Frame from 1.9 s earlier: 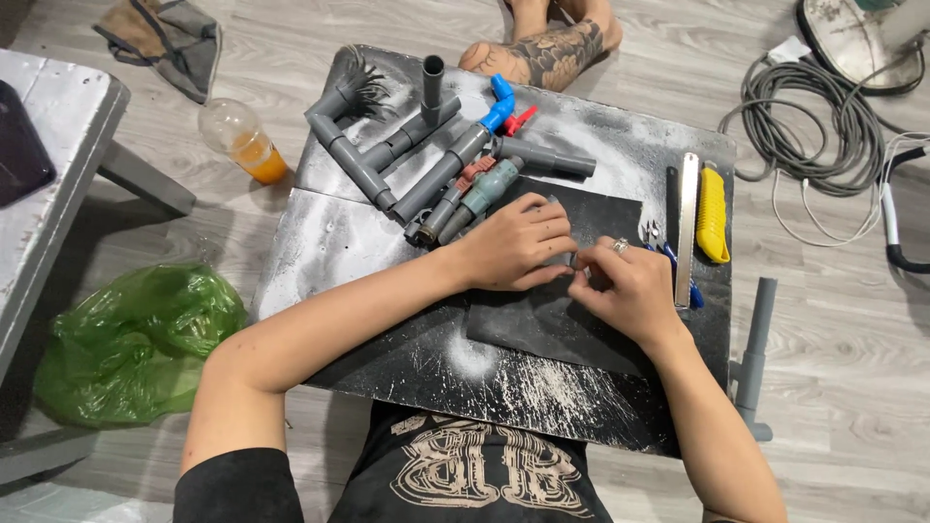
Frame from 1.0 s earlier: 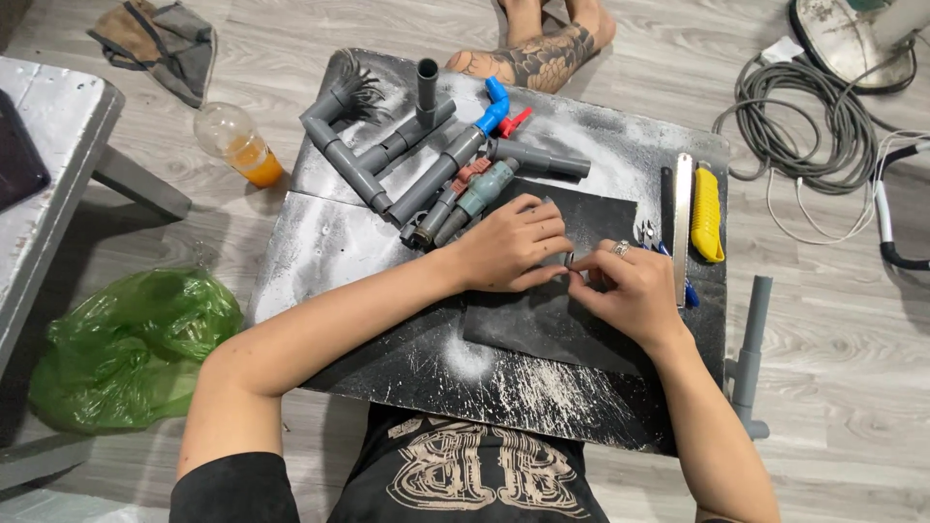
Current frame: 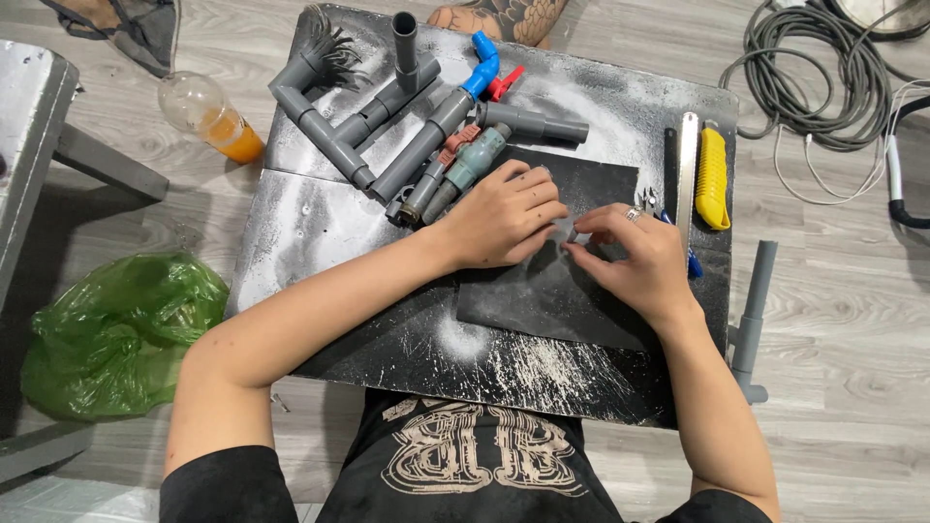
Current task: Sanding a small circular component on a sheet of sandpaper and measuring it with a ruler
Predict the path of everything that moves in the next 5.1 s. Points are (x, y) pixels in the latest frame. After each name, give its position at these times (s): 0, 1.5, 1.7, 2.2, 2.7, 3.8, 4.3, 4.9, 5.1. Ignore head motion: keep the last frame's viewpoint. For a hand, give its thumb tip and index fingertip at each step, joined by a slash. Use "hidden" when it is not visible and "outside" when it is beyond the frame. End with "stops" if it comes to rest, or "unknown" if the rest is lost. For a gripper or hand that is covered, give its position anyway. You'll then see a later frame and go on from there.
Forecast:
left hand: (562, 224)/(557, 214) (531, 202)/(543, 205) (530, 204)/(541, 207) (530, 207)/(540, 210) (531, 206)/(542, 212) (534, 202)/(539, 209) (533, 206)/(539, 211) (544, 201)/(540, 202) (533, 206)/(533, 206)
right hand: (573, 241)/(581, 234) (561, 250)/(561, 244) (568, 248)/(568, 239) (561, 264)/(562, 242) (555, 251)/(554, 230) (570, 243)/(573, 224) stops

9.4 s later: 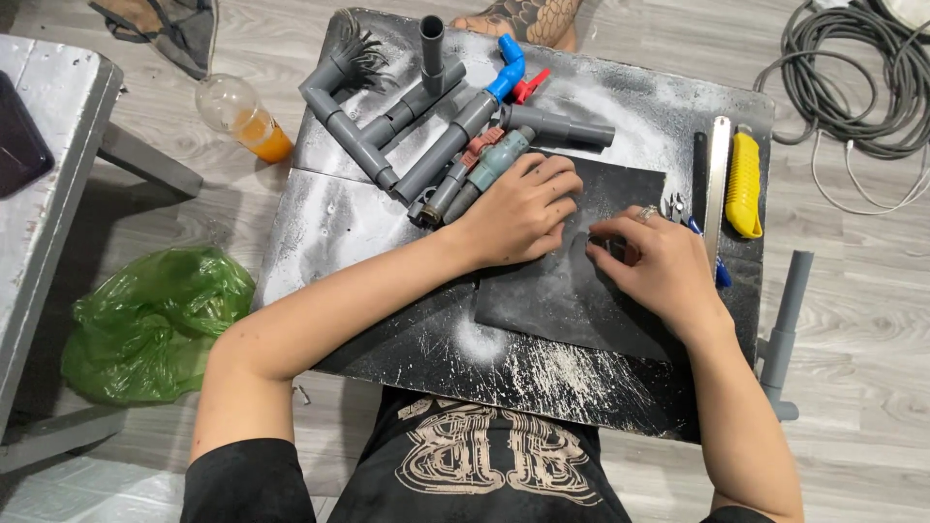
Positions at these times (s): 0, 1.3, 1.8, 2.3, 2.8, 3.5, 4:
short gray PVC pipe piece: hidden hidden hidden (564, 200) (565, 201) (567, 187) (568, 176)
left hand: (561, 221)/(562, 209) (565, 218)/(565, 215) (579, 210)/(569, 211) (558, 206)/(561, 216) (561, 213)/(556, 218) (577, 213)/(559, 212) (577, 211)/(560, 220)

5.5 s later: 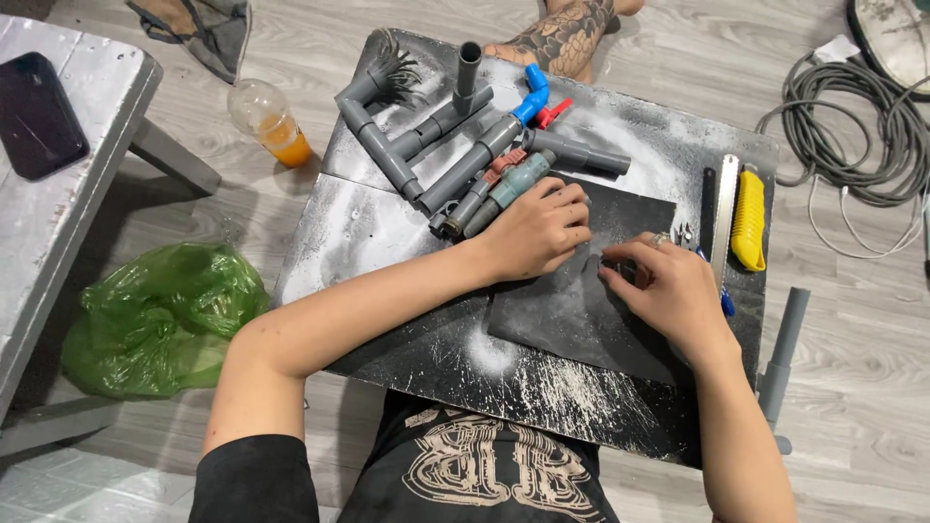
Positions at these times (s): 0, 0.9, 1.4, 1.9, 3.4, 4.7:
small dark circular ring: (606, 261) (608, 262) (608, 262) (607, 261) (593, 277) (604, 262)
right hand: (608, 274)/(608, 258) (611, 273)/(610, 256) (608, 274)/(607, 255) (611, 276)/(609, 258) (591, 289)/(590, 270) (600, 272)/(599, 251)

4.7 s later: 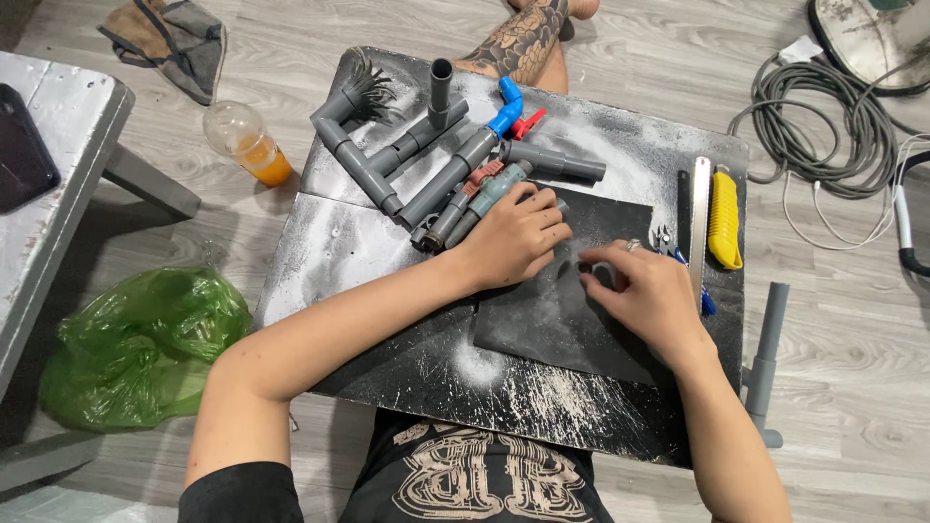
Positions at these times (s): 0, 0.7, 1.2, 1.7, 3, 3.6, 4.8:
right hand: (583, 278)/(580, 258) (587, 272)/(584, 256) (579, 291)/(579, 276) (585, 268)/(583, 257) (588, 271)/(592, 267) (589, 290)/(596, 286) (572, 283)/(576, 281)

